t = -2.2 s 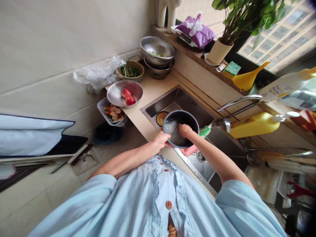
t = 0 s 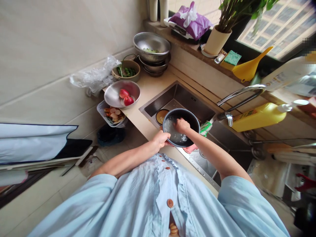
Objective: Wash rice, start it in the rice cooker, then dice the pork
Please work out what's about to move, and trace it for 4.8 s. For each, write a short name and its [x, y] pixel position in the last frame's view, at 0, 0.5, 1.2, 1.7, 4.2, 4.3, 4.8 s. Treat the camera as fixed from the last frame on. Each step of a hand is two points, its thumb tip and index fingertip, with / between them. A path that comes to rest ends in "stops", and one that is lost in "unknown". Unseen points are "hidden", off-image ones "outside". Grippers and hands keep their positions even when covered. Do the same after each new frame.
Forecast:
right hand: [173, 124]/[176, 124] [173, 125]/[174, 124] [169, 132]/[170, 135] unknown

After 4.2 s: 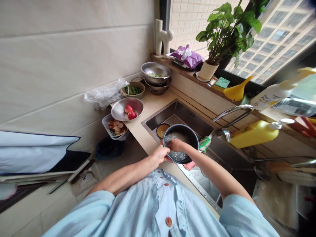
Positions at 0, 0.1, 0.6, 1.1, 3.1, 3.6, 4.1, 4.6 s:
rice cooker inner pot: [181, 144] [181, 144] [181, 143] [183, 144] [176, 133] [177, 135] stops
left hand: [171, 153]/[172, 148] [170, 154]/[172, 149] [170, 153]/[172, 148] [173, 153]/[172, 148] [167, 131]/[168, 117] [171, 130]/[171, 118] [171, 127]/[171, 118] [173, 125]/[174, 117]
right hand: [169, 146]/[169, 145] [172, 138]/[172, 138] [167, 154]/[166, 154] [170, 144]/[169, 136] unknown

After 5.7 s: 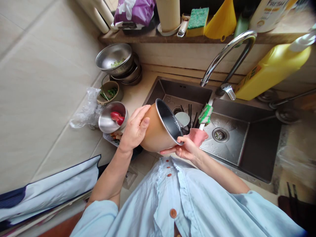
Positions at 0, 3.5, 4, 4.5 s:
rice cooker inner pot: [161, 126] hidden hidden [178, 113]

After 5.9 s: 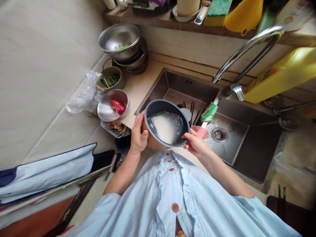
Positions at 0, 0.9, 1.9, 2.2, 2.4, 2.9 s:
left hand: [147, 133]/[146, 111] [151, 125]/[153, 108] [156, 122]/[157, 106] unknown

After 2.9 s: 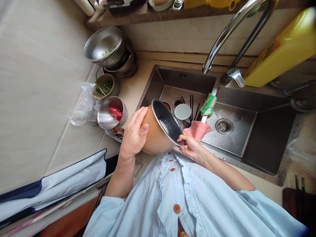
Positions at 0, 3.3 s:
rice cooker inner pot: [161, 127] outside
left hand: [147, 126]/[149, 108] outside
right hand: [178, 141]/[182, 136] outside

